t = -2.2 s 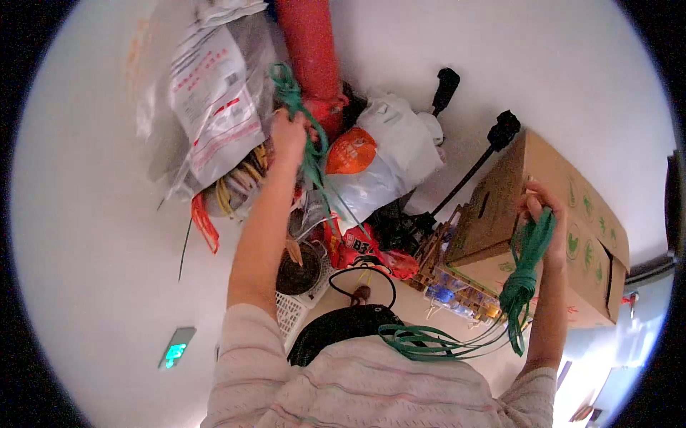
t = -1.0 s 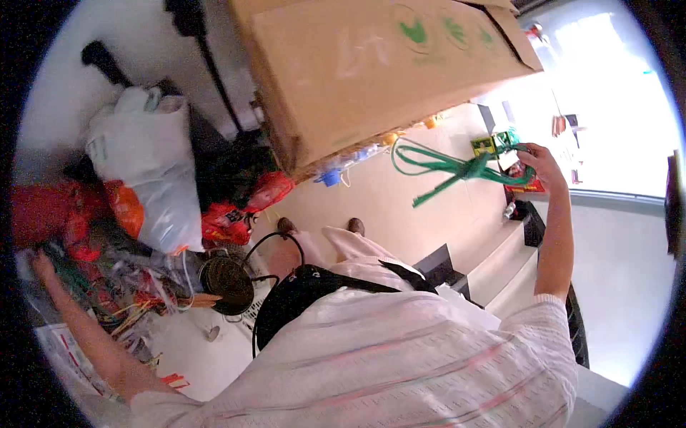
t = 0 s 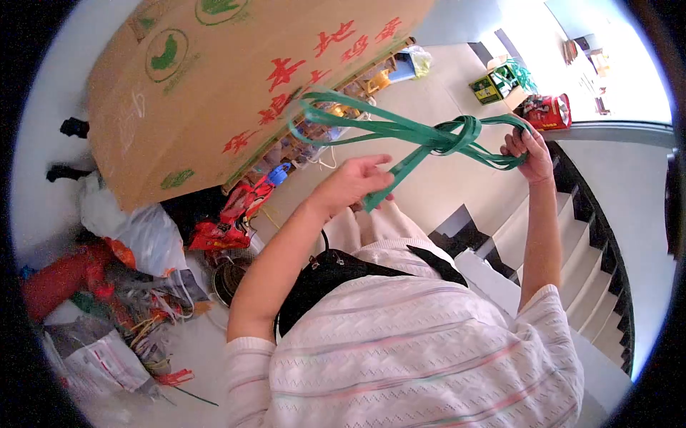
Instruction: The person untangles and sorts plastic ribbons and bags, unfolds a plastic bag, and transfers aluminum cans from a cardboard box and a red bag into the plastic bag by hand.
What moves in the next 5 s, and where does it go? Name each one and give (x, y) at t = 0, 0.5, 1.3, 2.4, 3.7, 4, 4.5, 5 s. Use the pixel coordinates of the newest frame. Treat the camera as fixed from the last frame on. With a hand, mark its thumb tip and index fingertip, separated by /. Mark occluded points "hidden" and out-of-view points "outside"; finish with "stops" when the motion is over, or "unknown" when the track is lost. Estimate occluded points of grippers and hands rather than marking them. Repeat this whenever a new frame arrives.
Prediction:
knotted green strap bundle: (452, 136) (435, 141) (418, 133) (405, 153) (508, 83) (517, 73) stops
left hand: (390, 177)/(395, 170) (381, 195)/(386, 200) (364, 201)/(370, 188) (358, 163)/(358, 154) (339, 245)/(335, 238) (355, 244)/(357, 245) (320, 308)/(319, 302) (301, 324)/(302, 319)
right hand: (527, 130)/(513, 119) (519, 138)/(499, 120) (502, 132)/(479, 116) (461, 156)/(451, 147) (548, 87)/(547, 87) (543, 78)/(541, 76) (435, 138)/(429, 128) (389, 180)/(385, 171)

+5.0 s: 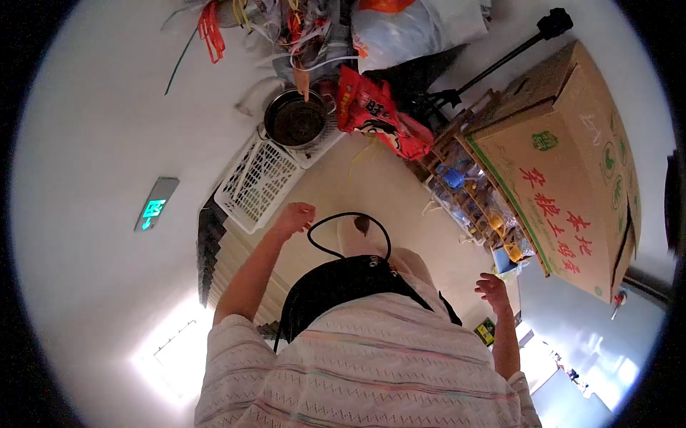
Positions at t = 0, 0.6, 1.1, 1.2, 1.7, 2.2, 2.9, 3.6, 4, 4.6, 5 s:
left hand: (314, 213)/(314, 212) (338, 223)/(336, 219) (354, 148)/(355, 145) (354, 130)/(354, 128) (372, 47)/(366, 23) (460, 13)/outside outside outside outside unknown
right hand: (481, 283)/(480, 276) (490, 295)/(490, 288) (489, 288)/(490, 282) (484, 282)/(485, 277) (466, 244)/(465, 238) (454, 270)/(452, 258) (453, 250)/(455, 244) (474, 257)/(474, 254) (481, 258)/(480, 255) (451, 246)/(456, 240) (451, 237)/(455, 231)

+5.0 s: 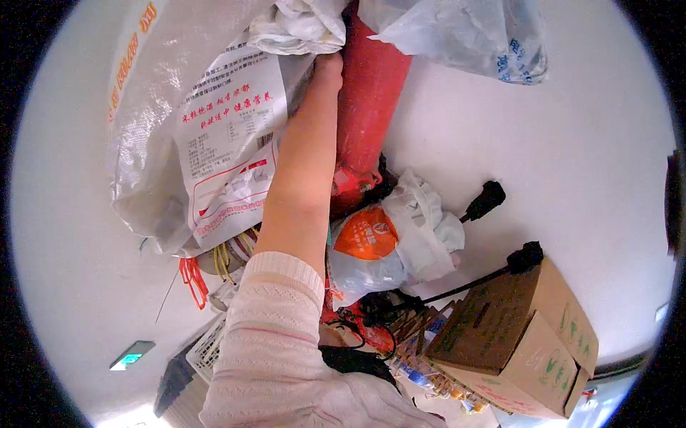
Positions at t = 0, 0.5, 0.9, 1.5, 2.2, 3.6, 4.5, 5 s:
blue plastic bag: (329, 56) (326, 62) (320, 67) (324, 78) (326, 145) (403, 267) outside outside
left hand: (333, 45)/(335, 44) (324, 84)/(324, 85) (326, 94)/(317, 92) (323, 105)/(313, 106) (313, 184)/(317, 174) (377, 279)/(371, 258) outside (381, 427)/(391, 427)
right hand: (416, 410)/(419, 404) (409, 413)/(412, 407) (408, 416)/(411, 409) (409, 421)/(412, 413) (430, 412)/(431, 408) (410, 299)/(418, 282) outside/(409, 410) outside

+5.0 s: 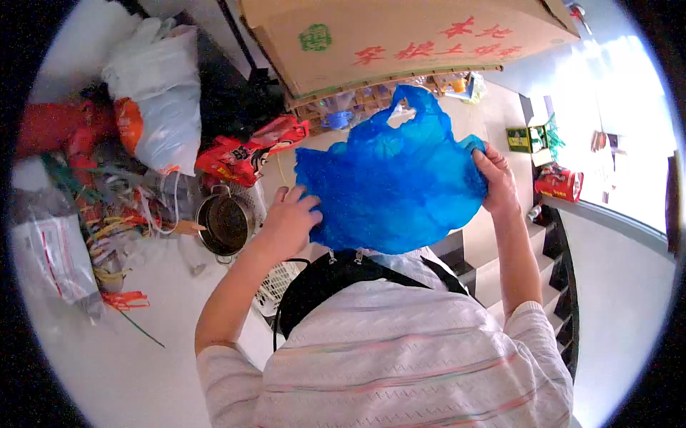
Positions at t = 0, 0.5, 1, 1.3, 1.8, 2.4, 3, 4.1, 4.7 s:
blue plastic bag: (391, 182) (411, 207) (463, 187) (435, 200) (469, 183) (486, 200) (501, 206) hidden hidden
clear plastic bag with red print: hidden hidden hidden hidden hidden hidden (497, 195) (419, 132) (481, 164)
left hand: (309, 227)/(321, 214) (389, 193)/(392, 178) (426, 246)/(451, 237) (421, 259)/(439, 241) (388, 207)/(404, 174) (452, 193)/(449, 182) (485, 188)/(486, 182) (370, 162)/(376, 133) (447, 180)/(477, 161)
right hand: (472, 155)/(465, 149) (462, 224)/(459, 221) (456, 166)/(465, 141) (476, 154)/(469, 153) (557, 169)/(539, 165) (589, 229)/(564, 222) (574, 209)/(559, 206) unknown

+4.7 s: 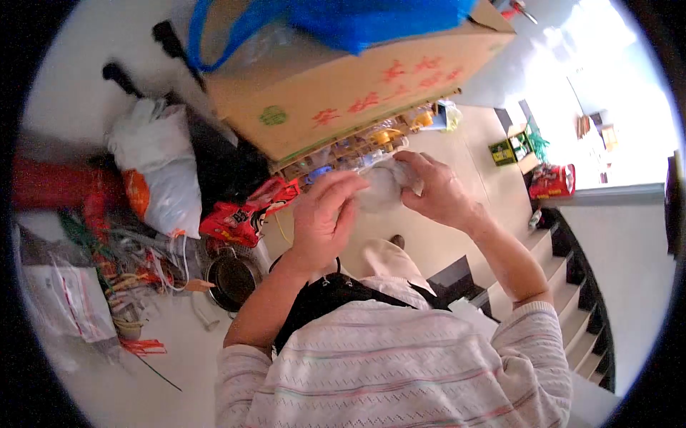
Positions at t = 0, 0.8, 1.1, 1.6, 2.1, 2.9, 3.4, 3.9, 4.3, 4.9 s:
clear plastic bag with red print: (383, 184) (543, 214) (537, 183) (540, 161) (557, 159) (568, 160) (579, 164) (591, 152) (611, 189) (614, 179)
left hand: (351, 202)/(363, 183) (541, 210)/(539, 202) (538, 180)/(535, 177) (545, 155)/(541, 150) (562, 153)/(561, 150) (564, 138)/(561, 132) (565, 166)/(558, 149) (574, 152)/(572, 147) (562, 195)/(559, 186) (567, 173)/(564, 169)
right hand: (411, 190)/(401, 154) (542, 220)/(530, 220) (549, 202)/(536, 201) (536, 177)/(531, 169) (561, 175)/(555, 169) (583, 173)/(581, 166) (603, 147)/(602, 141) (634, 151)/(632, 143) (652, 175)/(649, 169) (664, 188)/(665, 185)

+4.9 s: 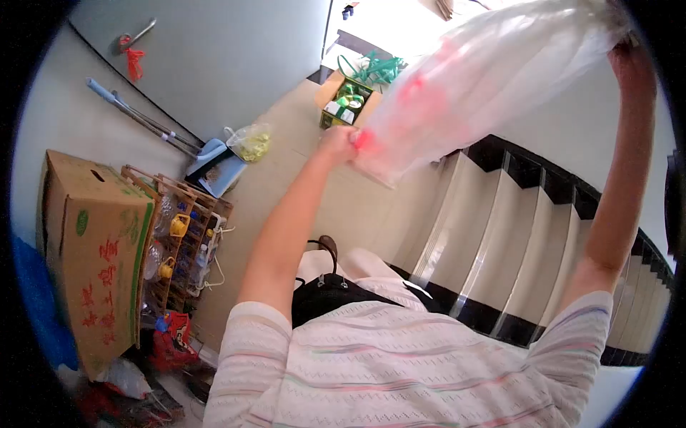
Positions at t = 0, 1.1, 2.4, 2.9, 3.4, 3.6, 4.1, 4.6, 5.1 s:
clear plastic bag with red print: (472, 86) (383, 148) (324, 144) (334, 162) (331, 161) (331, 144) (358, 167) (338, 144) (328, 171)
left hand: (360, 148)/(356, 142) (309, 160)/(291, 128) (283, 136)/(279, 124) (322, 165)/(315, 167) (207, 131)/(211, 127) (190, 138)/(193, 128) (328, 169)/(324, 160) (249, 97)/(251, 103) (286, 193)/(285, 190)
right hand: (611, 29)/(608, 21) (493, 127)/(486, 131) (414, 115)/(409, 122) (358, 169)/(355, 164) (467, 140)/(464, 135) (488, 114)/(485, 114) (417, 163)/(423, 158) (481, 87)/(477, 87) (436, 233)/(432, 235)

